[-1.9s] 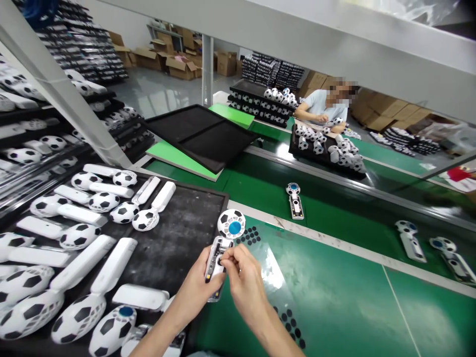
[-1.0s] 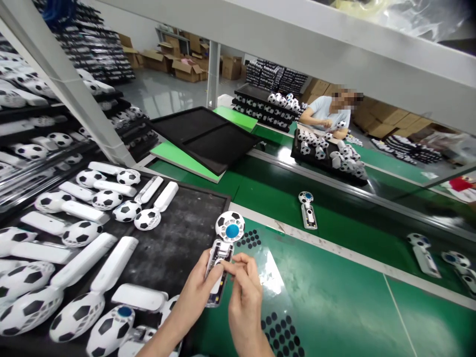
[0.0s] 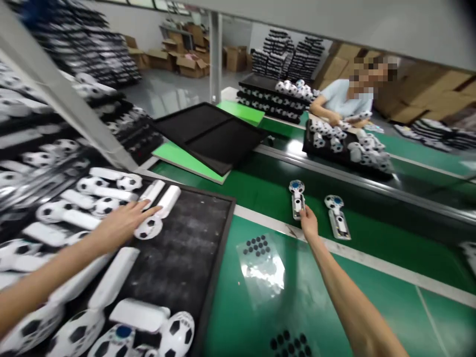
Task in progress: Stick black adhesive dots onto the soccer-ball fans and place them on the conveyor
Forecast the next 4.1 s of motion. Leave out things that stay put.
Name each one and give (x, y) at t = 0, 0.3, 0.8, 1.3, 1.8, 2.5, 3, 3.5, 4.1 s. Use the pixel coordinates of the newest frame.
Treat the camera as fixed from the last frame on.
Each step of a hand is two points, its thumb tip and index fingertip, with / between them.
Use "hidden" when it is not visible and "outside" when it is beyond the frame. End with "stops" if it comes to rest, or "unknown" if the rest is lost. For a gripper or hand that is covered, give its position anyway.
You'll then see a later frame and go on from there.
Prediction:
soccer-ball fan: (297, 199) (323, 207) stops
soccer-ball fan: (158, 213) (167, 211) (196, 270) (221, 296) (223, 297) (219, 302) (205, 323) (229, 253) (340, 243)
soccer-ball fan: (156, 322) (156, 322) (156, 322) (156, 322) (156, 322) (156, 322) (156, 322) (156, 322) (169, 306)
black adhesive dot: hidden hidden hidden (233, 293) (222, 304) (221, 303) (219, 294) hidden hidden
left hand: (143, 214)/(163, 207) (170, 208)/(176, 205) (208, 264)/(206, 262) (229, 303)/(225, 263) (223, 317)/(222, 256) (222, 312)/(222, 252) (221, 291)/(220, 252) (234, 254)/(231, 227) (153, 303)/(167, 292)
right hand: (301, 204)/(302, 203) (264, 240)/(261, 242) (249, 252)/(248, 253) (235, 291)/(235, 292) (231, 304)/(222, 311) (230, 302)/(217, 311) (240, 303)/(221, 289) (243, 272)/(251, 248) (270, 246)/(268, 246)

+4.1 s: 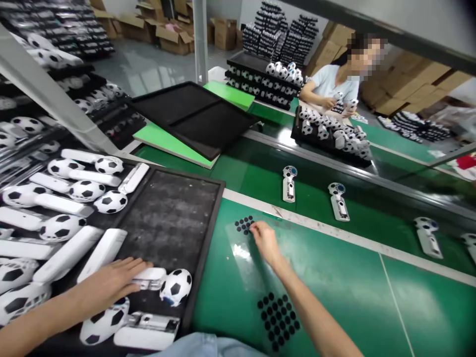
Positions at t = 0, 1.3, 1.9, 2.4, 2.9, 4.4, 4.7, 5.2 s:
soccer-ball fan: (156, 282) (209, 256) (209, 255) (205, 260) (202, 242) (295, 196) stops
soccer-ball fan: (93, 263) (93, 263) (93, 263) (93, 263) (93, 263) (193, 252) (202, 257) (202, 259)
black adhesive dot: (250, 229) (209, 266) (211, 264) (209, 264) hidden hidden hidden hidden
left hand: (140, 280)/(153, 270) (211, 272)/(210, 232) (214, 270)/(210, 232) (209, 260)/(209, 234) (211, 247)/(212, 231) (199, 262)/(200, 244) (208, 275)/(204, 238) (203, 278)/(206, 237)
right hand: (254, 225)/(252, 225) (218, 264)/(212, 273) (219, 263)/(212, 270) (228, 274)/(207, 266) (210, 280)/(225, 249) unknown

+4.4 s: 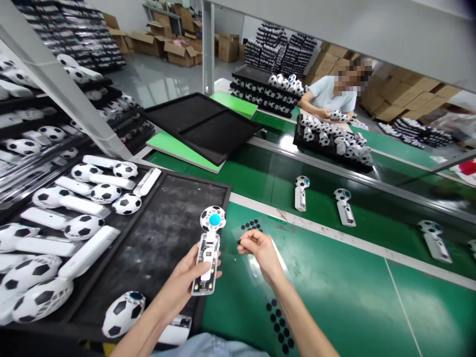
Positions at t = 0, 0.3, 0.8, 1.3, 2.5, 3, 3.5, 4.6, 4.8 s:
soccer-ball fan: (209, 247) (218, 254) (215, 257) (205, 262) (285, 183) (320, 216) stops
soccer-ball fan: (139, 320) (139, 320) (139, 320) (139, 320) (139, 320) (194, 262) (196, 268) (210, 259) (212, 259)
black adhesive dot: hidden hidden hidden hidden hidden (256, 231) (238, 258) (206, 274) (205, 275)
left hand: (213, 258)/(212, 243) (221, 270)/(216, 238) (217, 274)/(218, 236) (219, 264)/(218, 236) unknown

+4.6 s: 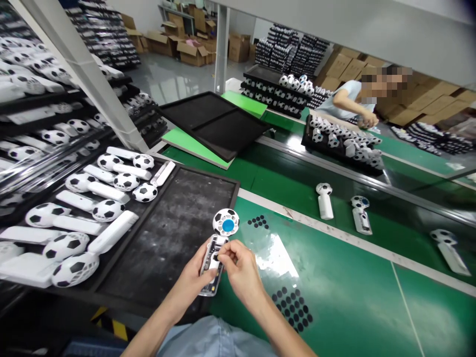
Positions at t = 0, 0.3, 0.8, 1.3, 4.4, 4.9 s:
left hand: (219, 265)/(216, 237) (220, 265)/(217, 236) (222, 266)/(218, 236) (219, 248)/(217, 233) unknown
right hand: (223, 257)/(219, 261) (223, 258)/(220, 263) (224, 256)/(220, 263) (231, 264)/(217, 248) (254, 231)/(264, 223) (256, 245)/(258, 233)

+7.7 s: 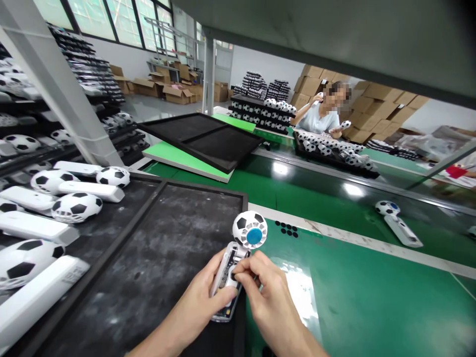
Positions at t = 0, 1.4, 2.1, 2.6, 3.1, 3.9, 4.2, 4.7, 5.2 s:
soccer-ball fan: (238, 260) (224, 254) (222, 248) (316, 190) (338, 207) stops
soccer-ball fan: (19, 317) (19, 317) (19, 317) (19, 317) (106, 293) (225, 260) (223, 261) (226, 262) (218, 261)
black adhesive dot: (234, 276) (221, 264) (248, 234) hidden hidden hidden hidden hidden hidden
black adhesive dot: hidden hidden hidden hidden (282, 223) (226, 279) (221, 279) (220, 283) (214, 274)
left hand: (235, 285)/(237, 246) (228, 262)/(229, 252) (223, 246)/(226, 231) unknown
right hand: (243, 271)/(235, 282) (244, 284)/(228, 257) (245, 250)/(257, 222) (301, 201)/(299, 198) (286, 229)/(284, 228) (234, 272)/(229, 285) (230, 274)/(223, 291) (230, 276)/(222, 291) (240, 284)/(211, 274)

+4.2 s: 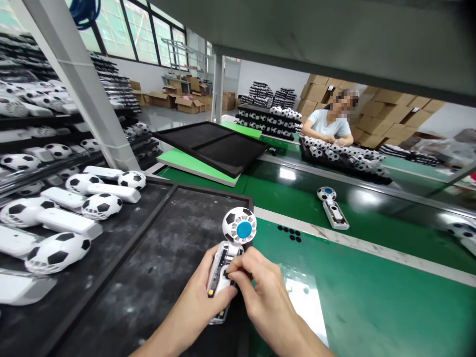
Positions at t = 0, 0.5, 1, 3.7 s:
soccer-ball fan: (229, 258) (231, 259) (224, 256) (300, 196)
left hand: (231, 283)/(229, 246) (234, 282)/(232, 246) (224, 267)/(224, 241) unknown
right hand: (235, 270)/(229, 284) (235, 272)/(228, 284) (245, 280)/(218, 267) (284, 226)/(281, 223)

